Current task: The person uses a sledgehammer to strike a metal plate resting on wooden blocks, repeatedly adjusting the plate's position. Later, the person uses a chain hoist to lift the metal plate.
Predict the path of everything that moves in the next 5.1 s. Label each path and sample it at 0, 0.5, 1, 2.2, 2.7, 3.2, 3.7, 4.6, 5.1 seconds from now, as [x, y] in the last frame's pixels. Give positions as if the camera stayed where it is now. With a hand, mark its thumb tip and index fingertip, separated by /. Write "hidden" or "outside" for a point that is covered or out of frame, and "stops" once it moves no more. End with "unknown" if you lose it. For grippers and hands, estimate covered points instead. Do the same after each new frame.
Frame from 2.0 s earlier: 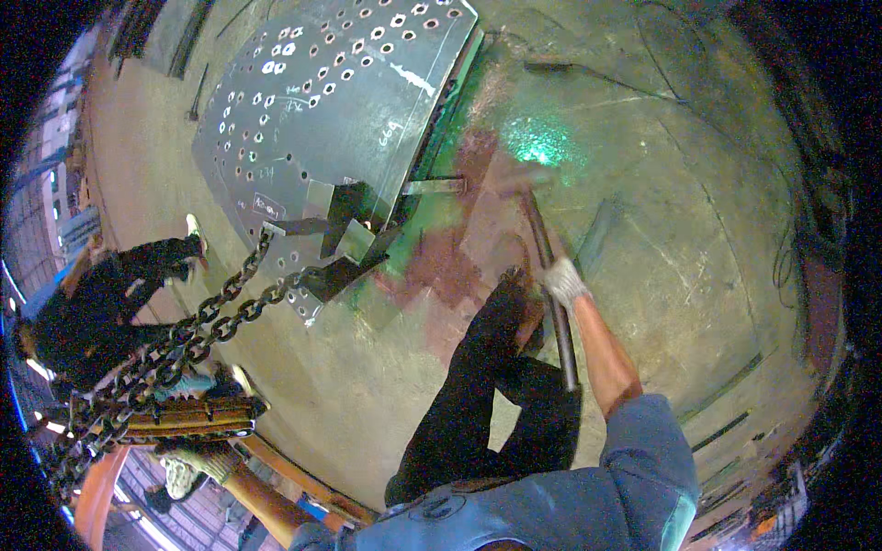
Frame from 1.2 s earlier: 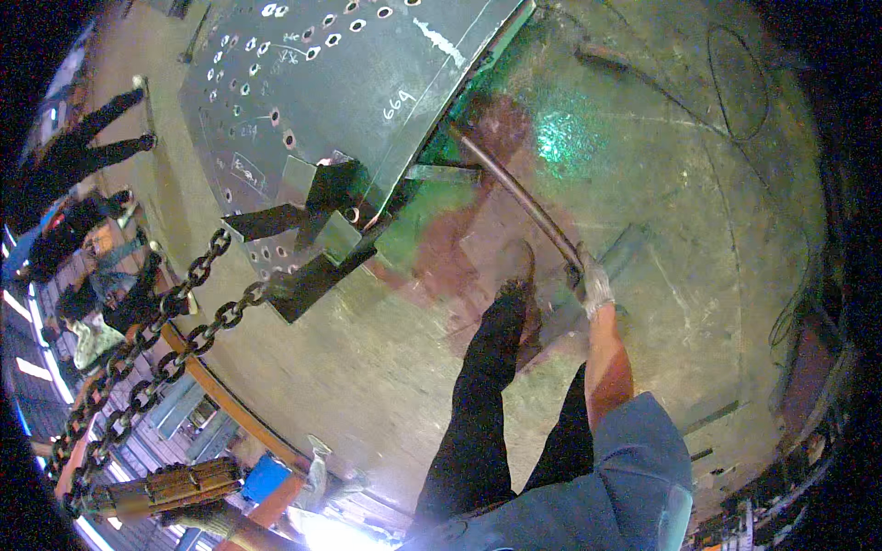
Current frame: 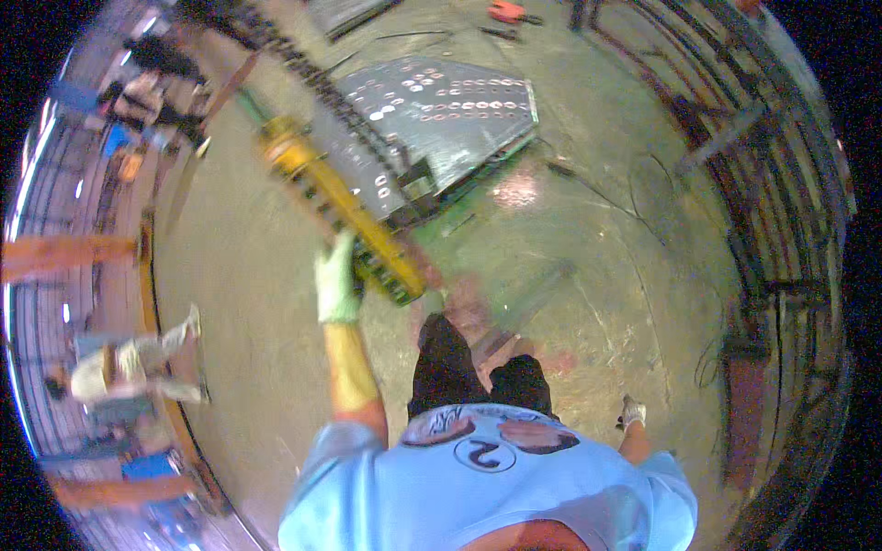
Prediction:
yellow hoist pendant control: [340, 209] [346, 217] [263, 263] [221, 285] [229, 288] [229, 263] [228, 248] [273, 201] [266, 115]
left hand: [347, 232]/[347, 224] [351, 231]/[349, 214] [261, 276]/[268, 258] [213, 297]/[227, 280] [224, 303]/[231, 289] [221, 270]/[231, 261] [220, 258]/[233, 245] [215, 228]/[231, 224] [243, 291]/[246, 295]
right hand: [627, 396]/[623, 408] [558, 400]/[557, 405] [492, 452]/[492, 456] [360, 335]/[367, 334] [227, 301]/[236, 287] [227, 275]/[236, 263] [227, 261]/[235, 247] [265, 210]/[278, 199] [253, 118]/[278, 108]

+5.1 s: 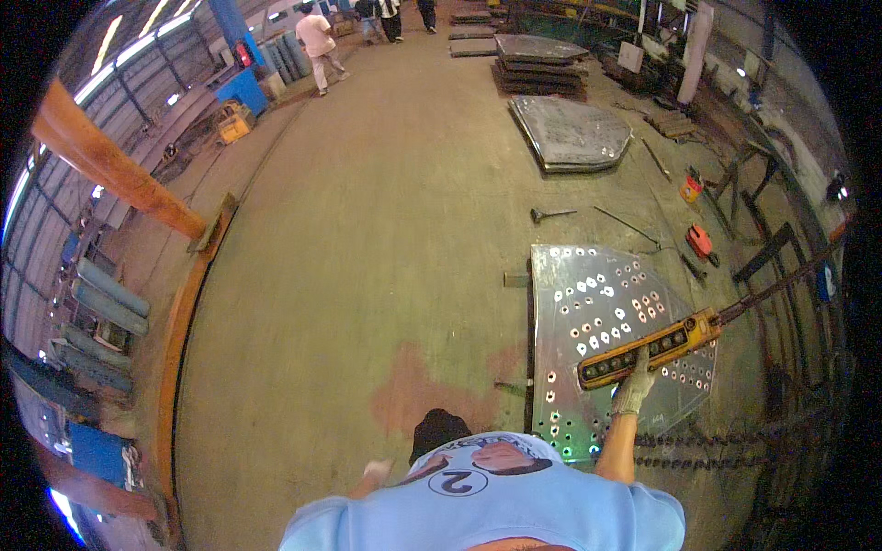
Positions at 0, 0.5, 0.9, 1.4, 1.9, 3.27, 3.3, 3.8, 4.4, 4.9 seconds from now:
yellow hoist pendant control: [648, 350] [622, 268] [625, 256] [647, 255] [632, 207] [608, 150] [602, 148] [594, 164] [575, 206] [576, 298]
left hand: [397, 465]/[390, 463] [378, 342]/[369, 347] [427, 193]/[419, 199] [438, 211]/[423, 219] [492, 154]/[487, 158] [510, 141]/[504, 144] [506, 143]/[500, 145] [541, 148]/[538, 152] [563, 190]/[557, 220] [560, 283]/[561, 310]
right hand: [643, 348]/[653, 346] [619, 260]/[626, 270] [617, 244]/[625, 260] [641, 241]/[645, 264] [630, 198]/[637, 215] [600, 142]/[608, 156] [594, 142]/[603, 155] [579, 155]/[592, 169] [551, 177]/[564, 207] [547, 274]/[559, 312]

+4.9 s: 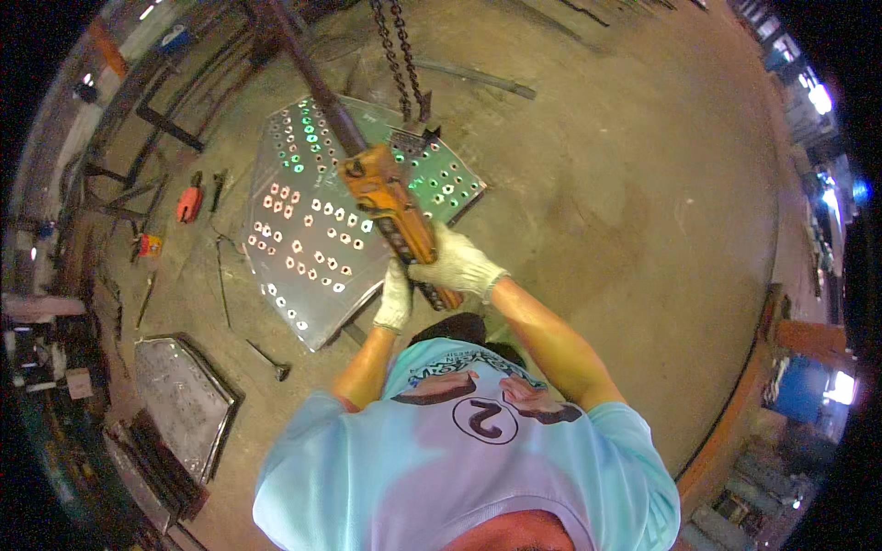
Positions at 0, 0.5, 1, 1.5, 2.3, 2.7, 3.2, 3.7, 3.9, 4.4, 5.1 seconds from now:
yellow hoist pendant control: [400, 227] [606, 89] [621, 50] [607, 51] [549, 160] [508, 255] [463, 394] [357, 403] [360, 390] [347, 375] [328, 358]
hoist chain with plate clamp: [391, 58] [391, 58] [395, 48] [413, 53] [305, 160] [291, 181] [294, 168] [282, 192] [272, 198] [243, 201] [237, 219]
left hand: [390, 257]/[406, 241] [422, 175]/[406, 176] [412, 90]/[396, 92] [414, 118]/[408, 115] [333, 206]/[326, 201] [320, 234]/[314, 225] [332, 223]/[332, 210] [314, 237]/[318, 223] [305, 243]/[308, 229] [280, 231]/[285, 225] [273, 244]/[280, 244]
right hand: [414, 267]/[434, 232] [592, 111]/[615, 103] [602, 59]/[619, 53] [590, 61]/[608, 55] [524, 176]/[554, 165] [482, 272]/[519, 249] [433, 392]/[479, 390] [335, 396]/[385, 396] [341, 389]/[381, 383] [330, 378]/[365, 369] [316, 367]/[336, 358]

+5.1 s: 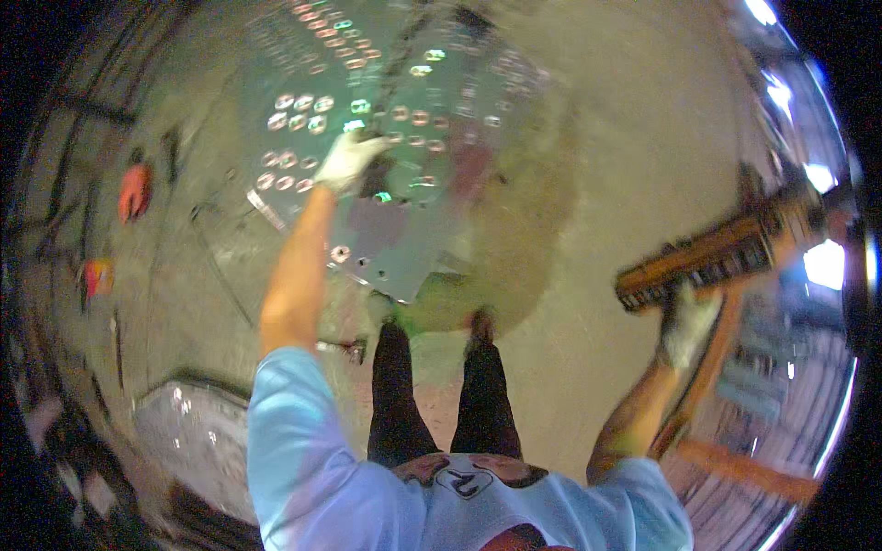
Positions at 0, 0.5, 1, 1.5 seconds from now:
yellow hoist pendant control: [717, 252] [681, 176] [681, 197] [694, 215]
hoist chain with plate clamp: [395, 66] [360, 58] [329, 81] [298, 136]
left hand: [390, 141]/[392, 143] [349, 141]/[346, 142] [314, 176]/[315, 171] [276, 233]/[280, 230]
right hand: [676, 277]/[700, 253] [636, 231]/[657, 197] [662, 222]/[677, 201] [682, 220]/[688, 197]

